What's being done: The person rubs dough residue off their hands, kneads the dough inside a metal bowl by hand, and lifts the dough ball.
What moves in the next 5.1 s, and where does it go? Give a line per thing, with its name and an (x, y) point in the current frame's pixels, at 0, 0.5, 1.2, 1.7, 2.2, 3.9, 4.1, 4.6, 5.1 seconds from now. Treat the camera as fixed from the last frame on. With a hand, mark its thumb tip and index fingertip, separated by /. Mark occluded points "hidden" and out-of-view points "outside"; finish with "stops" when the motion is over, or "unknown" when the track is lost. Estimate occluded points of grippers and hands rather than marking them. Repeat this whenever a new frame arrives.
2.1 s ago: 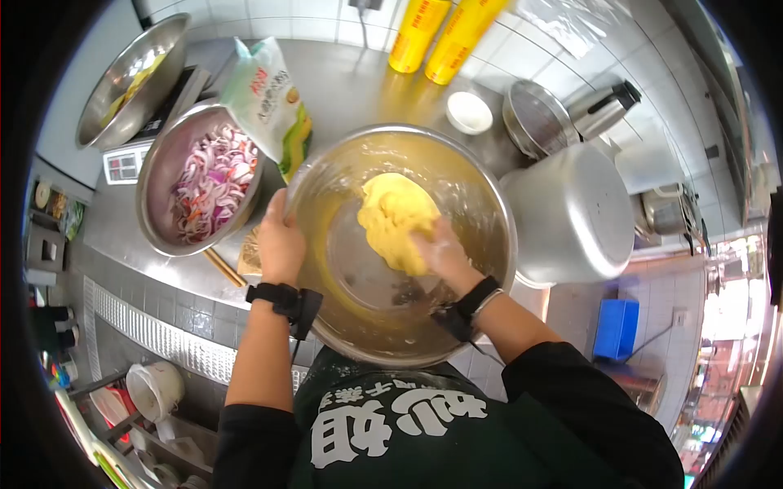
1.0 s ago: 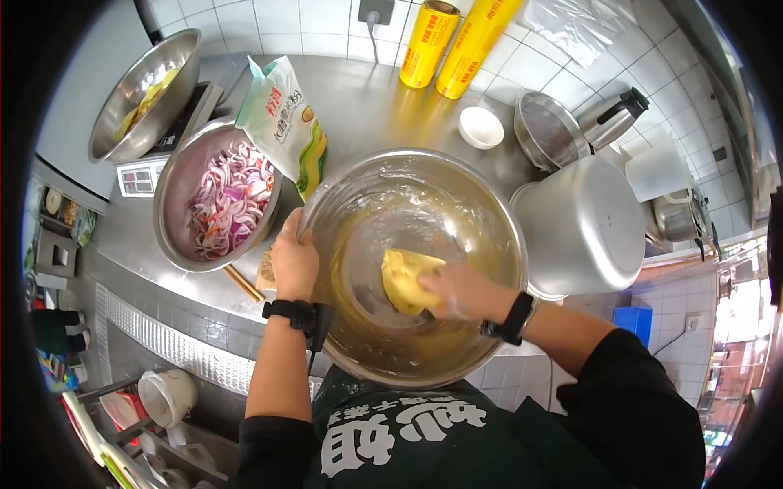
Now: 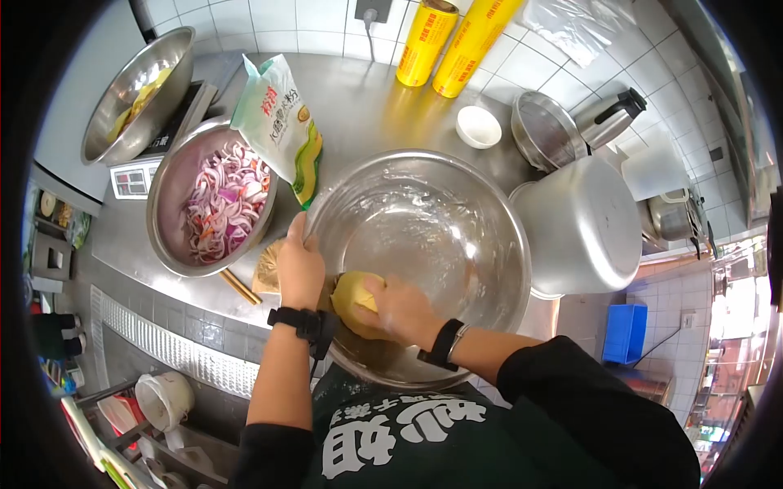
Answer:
yellow dough ball: (365, 303) (380, 297) (403, 210) (413, 220) (363, 222) (442, 205) (389, 203) (377, 272) (359, 265)
large steel mixing bowl: (416, 269) (414, 266) (408, 265) (418, 263) (418, 257) (420, 258) (437, 250) (424, 247) (415, 253)
left hand: (311, 236)/(301, 214) (311, 237)/(299, 215) (304, 238)/(293, 207) (327, 209)/(315, 175) (319, 204)/(316, 177) (320, 195)/(318, 180) (338, 192)/(334, 176) (324, 191)/(320, 177) (320, 198)/(315, 176)
right hand: (361, 309)/(373, 286) (410, 268)/(419, 255) (420, 228)/(416, 208) (433, 208)/(449, 197) (351, 235)/(358, 207) (441, 211)/(454, 204) (391, 211)/(421, 199) (394, 284)/(380, 245) (362, 283)/(354, 233)

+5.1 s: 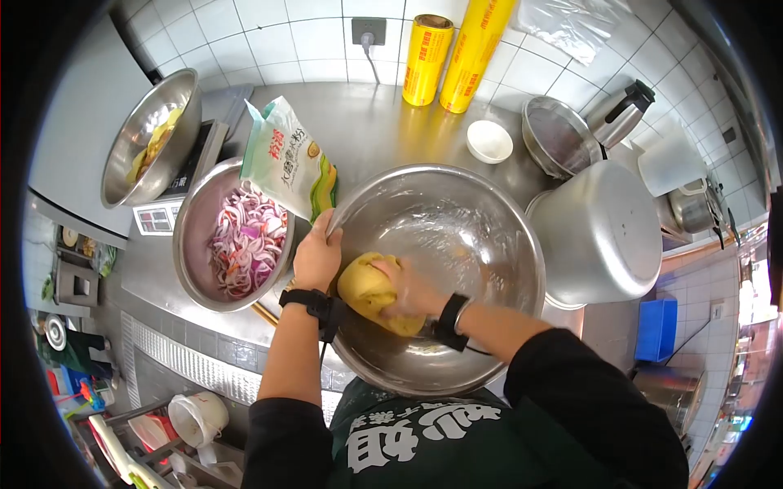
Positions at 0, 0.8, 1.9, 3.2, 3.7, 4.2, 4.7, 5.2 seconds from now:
yellow dough ball: (379, 292) (471, 280) (474, 279) (438, 280) (437, 282) (441, 276) (421, 290) (431, 283)
left hand: (336, 233)/(330, 212) (339, 244)/(339, 206) (332, 255)/(328, 216) (335, 251)/(328, 217) (339, 253)/(332, 223) (337, 255)/(331, 228) (334, 256)/(325, 229) (335, 259)/(326, 235)
right hand: (384, 310)/(372, 263) (495, 313)/(477, 289) (501, 296)/(474, 264) (425, 288)/(425, 268) (432, 287)/(425, 251) (454, 283)/(469, 232) (428, 290)/(437, 281) (411, 250)/(418, 240)

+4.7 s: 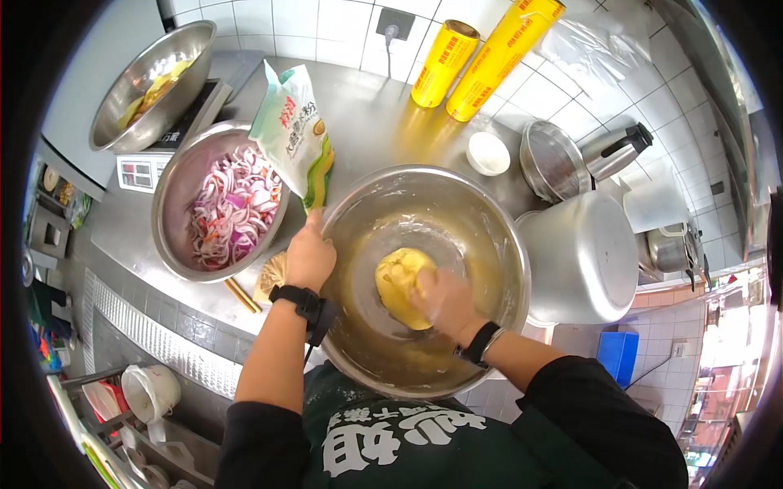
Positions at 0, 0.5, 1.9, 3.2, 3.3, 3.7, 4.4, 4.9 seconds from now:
yellow dough ball: (407, 287) (417, 282) (433, 298) (440, 345) (425, 350) (420, 344) (416, 338) (411, 336)
large steel mixing bowl: (421, 281) (420, 282) (427, 291) (423, 291) (424, 294) stops
right hand: (414, 288)/(425, 280) (404, 245)/(410, 237) (446, 274)/(452, 267) (463, 355)/(448, 321) (454, 361)/(434, 330) (444, 340)/(434, 310) (422, 343)/(424, 325) (426, 323)/(432, 326)

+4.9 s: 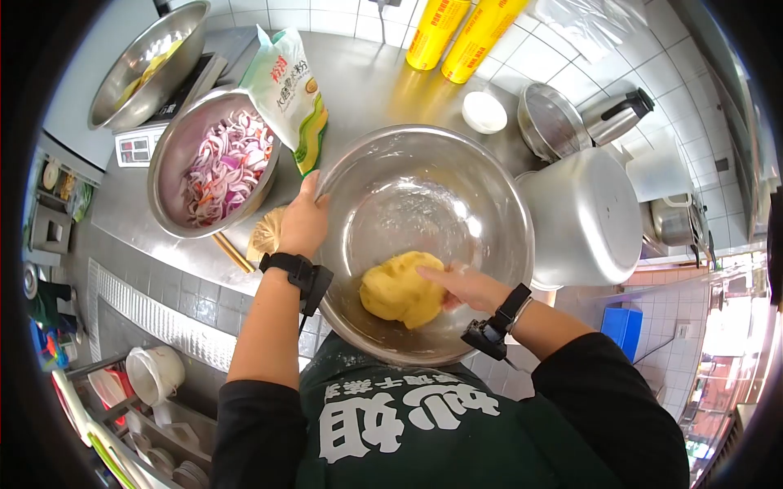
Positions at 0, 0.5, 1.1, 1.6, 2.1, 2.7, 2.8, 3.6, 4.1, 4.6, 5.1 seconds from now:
yellow dough ball: (403, 289) (377, 252) (360, 281) (373, 271) (388, 294) (386, 243) (384, 243) (410, 303) (410, 288) (449, 234) (437, 238)
left hand: (325, 197)/(313, 173) (330, 200)/(317, 177) (321, 205)/(308, 182) (322, 206)/(310, 185) (314, 207)/(301, 187) (312, 204)/(300, 183) (313, 205)/(301, 184) (312, 203)/(299, 184) (315, 206)/(302, 183) (315, 213)/(301, 188) (310, 208)/(298, 182)
right hand: (417, 272)/(425, 279) (390, 194)/(392, 203) (355, 277)/(358, 267) (372, 209)/(374, 215) (387, 302)/(390, 259) (377, 277)/(379, 244) (373, 277)/(374, 245) (426, 329)/(421, 314) (398, 320)/(385, 304) (466, 213)/(468, 190) (431, 239)/(438, 207)

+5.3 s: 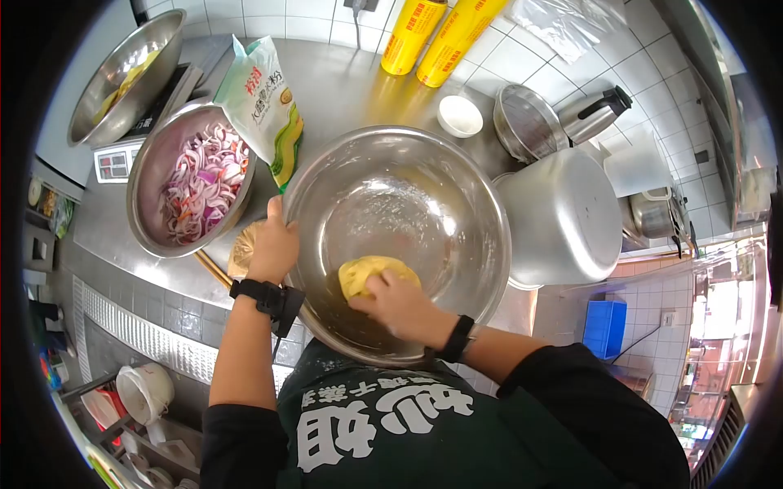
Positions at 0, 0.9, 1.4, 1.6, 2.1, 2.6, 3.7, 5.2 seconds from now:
yellow dough ball: (378, 282) (375, 286) (415, 216) (405, 207) (405, 212) (395, 239) (402, 229) (405, 245)
large steel mixing bowl: (395, 246) (407, 233) stops
left hand: (292, 224)/(279, 198) (354, 257)/(349, 252) (420, 205)/(409, 178) (411, 206)/(403, 185) (396, 175)/(385, 173) (394, 226)/(378, 208) (393, 182)/(381, 180) (429, 205)/(408, 206)
right hand: (373, 307)/(357, 292) (400, 254)/(402, 264) (439, 211)/(443, 213) (417, 211)/(427, 211) (439, 209)/(436, 206) (416, 228)/(417, 226) (448, 214)/(442, 217) (439, 231)/(408, 234)

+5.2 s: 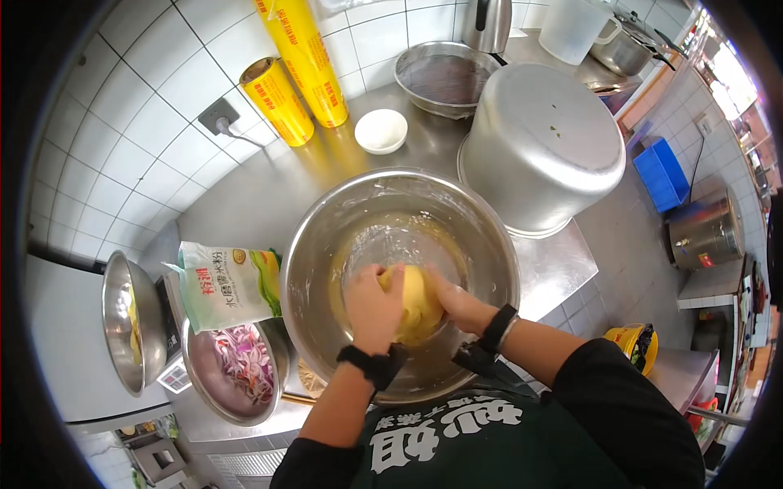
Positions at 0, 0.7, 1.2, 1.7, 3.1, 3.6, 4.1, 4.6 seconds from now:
yellow dough ball: (409, 304) (399, 292) (407, 278) (419, 301) (409, 294) (407, 302) (401, 318) (401, 318)
left hand: (396, 268)/(384, 276) (390, 266)/(382, 273) (390, 254)/(397, 256) (357, 270)/(373, 275) (388, 273)/(382, 278) (394, 273)/(380, 257) (493, 407)/(499, 356) (517, 486)/(535, 465)
right hand: (430, 268)/(412, 281) (397, 275)/(403, 270) (412, 248)/(416, 251) (394, 289)/(400, 270) (399, 234)/(403, 233) (425, 219)/(420, 226) (616, 257)/(501, 264) unknown

